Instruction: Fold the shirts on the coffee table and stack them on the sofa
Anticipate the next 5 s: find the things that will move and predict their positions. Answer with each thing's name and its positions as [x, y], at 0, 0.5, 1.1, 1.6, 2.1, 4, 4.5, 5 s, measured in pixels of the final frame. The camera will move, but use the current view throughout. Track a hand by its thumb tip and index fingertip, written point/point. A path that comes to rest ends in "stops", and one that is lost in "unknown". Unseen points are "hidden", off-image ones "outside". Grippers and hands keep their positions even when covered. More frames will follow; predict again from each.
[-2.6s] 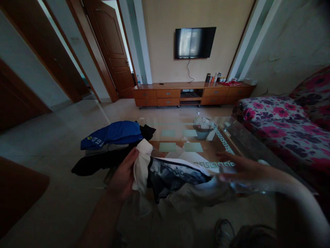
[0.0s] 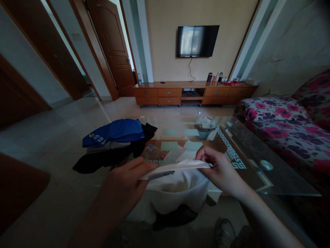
white T-shirt with dark print: [176, 194] [184, 190] [208, 234] [215, 241] [198, 202] [204, 212] [200, 209] [207, 200]
left hand: [144, 178]/[157, 167] [133, 165]/[136, 160] [142, 181]/[135, 192] [124, 238]/[127, 200] unknown
right hand: [196, 165]/[198, 165] [238, 168]/[223, 153] [276, 206]/[250, 182] [301, 187]/[291, 178] [327, 164]/[292, 156] [309, 161]/[302, 159] [302, 187]/[301, 177] [316, 153]/[304, 145]

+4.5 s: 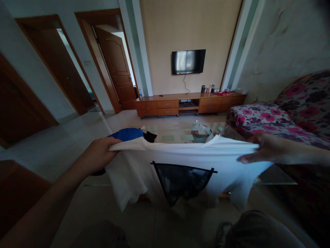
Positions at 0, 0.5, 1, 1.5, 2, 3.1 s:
white T-shirt with dark print: [183, 176] [185, 167] [189, 171] [191, 160] [191, 166] [193, 166]
left hand: [121, 149]/[124, 150] [119, 137]/[124, 131] [125, 139]/[129, 137] [145, 128]/[147, 124] [159, 133]/[158, 131] [158, 140]/[155, 140]
right hand: [245, 158]/[248, 154] [246, 136]/[245, 133] [251, 142]/[244, 137] [235, 127]/[234, 126] [213, 132]/[212, 130] [216, 137]/[215, 134]

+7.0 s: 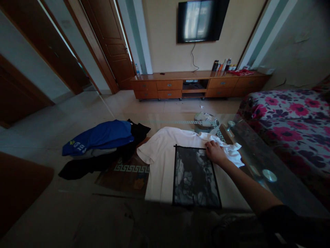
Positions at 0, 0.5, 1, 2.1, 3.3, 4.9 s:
right hand: [206, 148]/[206, 145] [207, 149]/[206, 146] [208, 150]/[206, 146] [207, 132]/[207, 130] [206, 131]/[206, 126] unknown

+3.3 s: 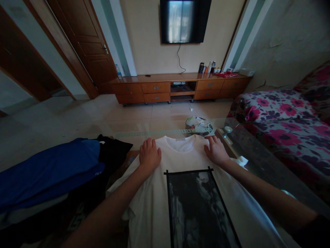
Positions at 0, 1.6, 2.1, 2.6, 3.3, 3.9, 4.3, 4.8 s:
white T-shirt with dark print: [193, 203] [192, 203] [193, 207] [195, 207] [194, 204] [197, 209] stops
left hand: [159, 148]/[156, 141] [137, 171]/[138, 162] [126, 175]/[128, 170] [128, 176]/[115, 177] [125, 169]/[122, 170] [140, 173]/[141, 163] [142, 194]/[153, 183] [147, 184]/[155, 177]

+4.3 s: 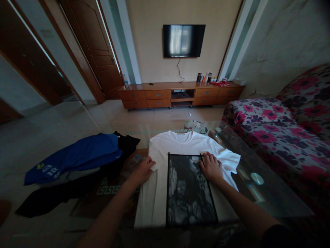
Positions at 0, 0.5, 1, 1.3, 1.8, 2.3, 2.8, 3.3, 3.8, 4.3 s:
left hand: [149, 171]/[157, 164] [153, 165]/[158, 161] [159, 167]/[159, 155] [161, 167]/[161, 156] [161, 168]/[161, 156] [161, 167]/[161, 156] [161, 169]/[161, 156] [160, 165]/[161, 154] [158, 163]/[159, 154] [160, 176]/[156, 164]
right hand: [201, 161]/[204, 154] [201, 161]/[204, 154] [218, 153]/[224, 151] [227, 158]/[236, 159] [224, 151]/[224, 149] [206, 160]/[205, 158] [211, 157]/[212, 149] [203, 161]/[203, 151] [205, 158]/[203, 150] [208, 170]/[209, 159]

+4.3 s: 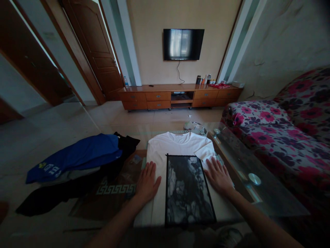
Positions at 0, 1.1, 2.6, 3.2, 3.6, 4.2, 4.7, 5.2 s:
white T-shirt with dark print: [187, 186] [182, 175] [183, 180] [184, 181] [184, 181] [182, 181] [181, 189] [182, 198]
left hand: [159, 176]/[155, 164] [142, 167]/[144, 168] [137, 216]/[134, 221] [131, 209]/[126, 214] [136, 209]/[135, 211] [134, 197]/[135, 195] [130, 225]/[133, 221] outside
right hand: [207, 170]/[208, 160] [213, 161]/[213, 156] [240, 203]/[245, 208] [240, 199]/[249, 206] unknown

